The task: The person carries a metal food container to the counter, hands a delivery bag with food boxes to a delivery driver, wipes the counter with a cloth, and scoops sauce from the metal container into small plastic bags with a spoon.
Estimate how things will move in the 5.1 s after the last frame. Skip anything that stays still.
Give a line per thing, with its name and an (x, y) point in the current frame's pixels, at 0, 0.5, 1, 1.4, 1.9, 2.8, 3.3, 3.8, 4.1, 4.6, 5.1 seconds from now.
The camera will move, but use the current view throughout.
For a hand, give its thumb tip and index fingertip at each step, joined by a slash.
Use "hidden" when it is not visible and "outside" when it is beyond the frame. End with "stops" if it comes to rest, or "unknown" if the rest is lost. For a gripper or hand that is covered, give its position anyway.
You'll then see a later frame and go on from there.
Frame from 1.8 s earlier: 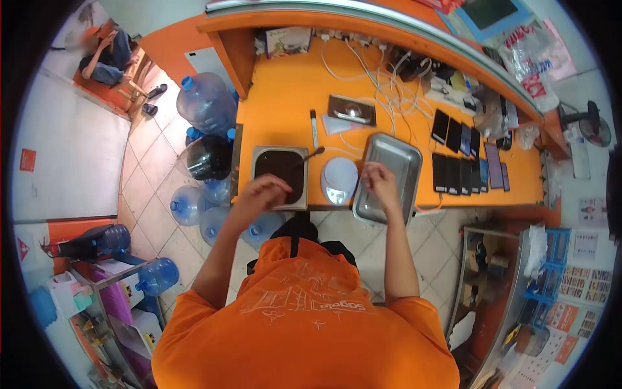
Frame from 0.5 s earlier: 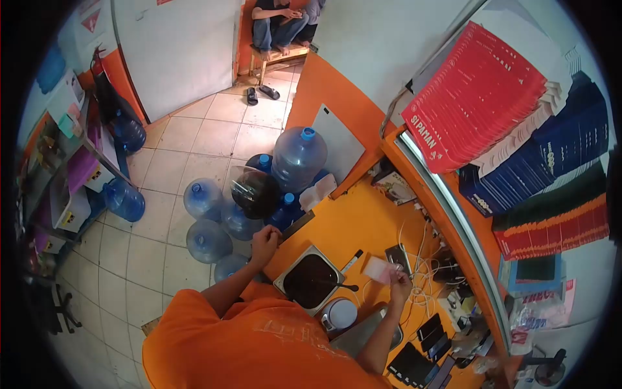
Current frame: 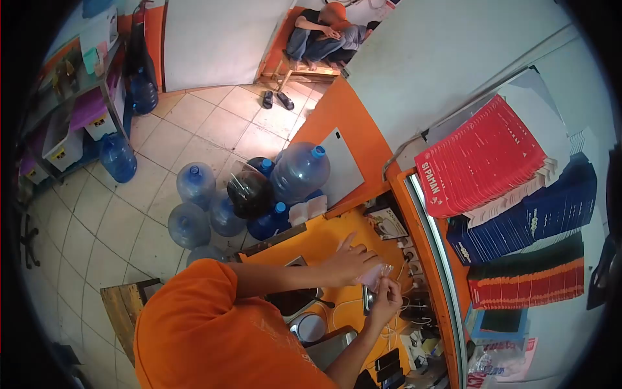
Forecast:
stack of small clear zip bags: (374, 276) (362, 272) (346, 267) (337, 277) (345, 285) (347, 276) (353, 275) (346, 283) stops
single small clear zip bag: hidden hidden hidden hidden hidden hidden hidden (372, 311) (366, 327) (346, 344) outside
left hand: (359, 284)/(382, 261) (351, 272)/(372, 261) (333, 264)/(353, 253) (326, 268)/(348, 264) (346, 271)/(359, 277) (359, 264)/(368, 266) (354, 283)/(365, 287) (374, 311)/(367, 309) (367, 327)/(360, 320) (345, 339)/(346, 334) outside
right hand: (383, 280)/(382, 280) (365, 275)/(367, 275) (354, 277)/(353, 279) (345, 290)/(341, 294) (344, 299)/(337, 301) (336, 297)/(341, 294) (348, 300)/(350, 300) (378, 323)/(382, 320) (370, 343)/(378, 341) (349, 353)/(348, 351) outside

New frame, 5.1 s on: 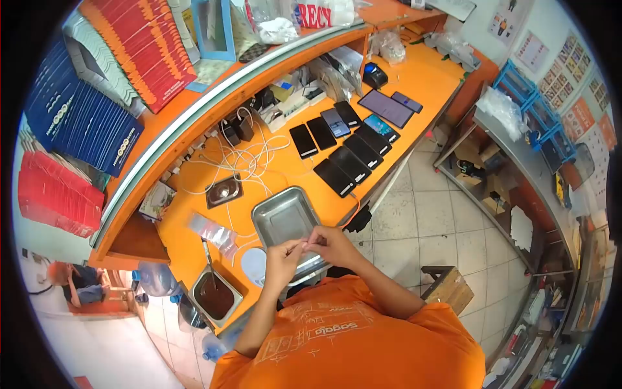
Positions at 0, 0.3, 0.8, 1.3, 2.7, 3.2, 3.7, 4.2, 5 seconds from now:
single small clear zip bag: (306, 248) (303, 256) (298, 269) (226, 288) (188, 276) (164, 296) (177, 333) (194, 336) (193, 337)
black long-handled spoon: (212, 272) (212, 272) (212, 272) (212, 272) (212, 272) (212, 272) (212, 280) (219, 282) (225, 279)
left hand: (303, 244)/(305, 242) (339, 245)/(335, 245) (293, 263)/(286, 275) (221, 292)/(215, 287) (200, 284)/(180, 271) (165, 297)/(155, 289) (172, 335)/(175, 328) (190, 336)/(193, 329) (195, 339)/(187, 331)
right hand: (306, 246)/(314, 247) (345, 245)/(343, 245) (301, 266)/(310, 263) (230, 284)/(237, 279) (276, 295)/(272, 283) (253, 276)/(253, 274) (202, 270)/(208, 273) (210, 272)/(214, 277) (215, 267)/(221, 274)

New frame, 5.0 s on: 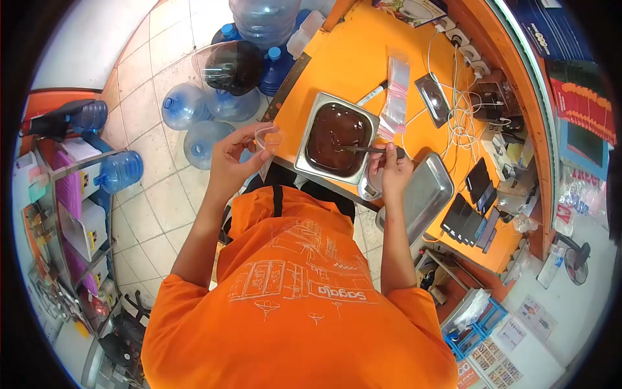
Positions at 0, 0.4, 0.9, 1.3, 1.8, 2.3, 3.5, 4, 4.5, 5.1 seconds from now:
single small clear zip bag: (267, 146) (268, 143) (269, 140) (267, 136) (275, 159) (287, 182) (280, 166) stops
black long-handled spoon: (367, 149) (368, 145) (363, 142) (362, 140) (369, 140) (375, 145) (361, 141) (364, 134) (359, 138) (365, 139)
left hand: (269, 153)/(269, 125) (270, 149)/(270, 122) (272, 144)/(270, 118) (271, 142)/(269, 116) (278, 163)/(282, 147) (289, 170)/(297, 172) (283, 159)/(290, 152) stops
right hand: (391, 143)/(379, 148) (391, 140)/(378, 144) (390, 135)/(376, 139) (388, 131)/(374, 137) (389, 133)/(377, 139) (392, 134)/(379, 141) (384, 129)/(372, 137) (386, 126)/(372, 133) (386, 126)/(372, 135) (391, 130)/(378, 137)

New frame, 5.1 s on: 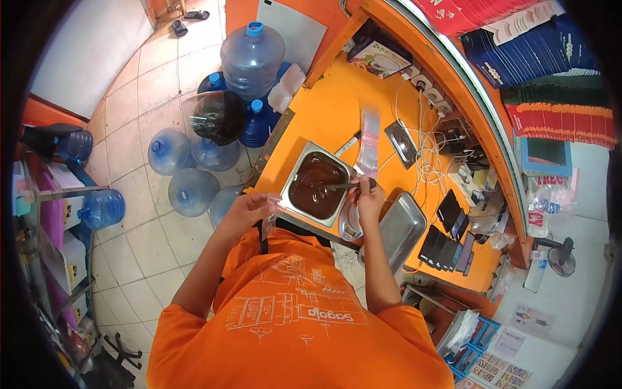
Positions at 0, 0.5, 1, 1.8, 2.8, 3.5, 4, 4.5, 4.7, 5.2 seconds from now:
left hand: (275, 207)/(279, 200) (276, 207)/(280, 199) (276, 206)/(281, 198) (265, 207)/(269, 197) (283, 214)/(286, 205) stops
right hand: (367, 175)/(355, 183) (364, 177)/(354, 186) (368, 177)/(357, 185) (369, 181)/(358, 188) (364, 192)/(355, 193) (357, 190)/(350, 194) (358, 187)/(353, 187) (366, 169)/(357, 174) (358, 167)/(349, 172) (358, 185)/(355, 189)

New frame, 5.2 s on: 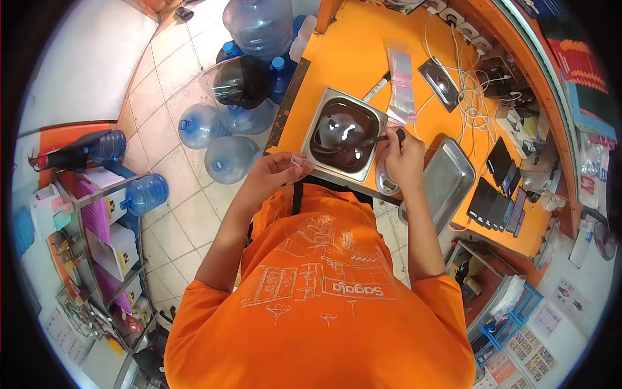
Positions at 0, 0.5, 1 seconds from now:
black long-handled spoon: (374, 140) (369, 158) (374, 123)
right hand: (389, 132)/(386, 137) (379, 164)/(377, 156) (394, 117)/(382, 120)

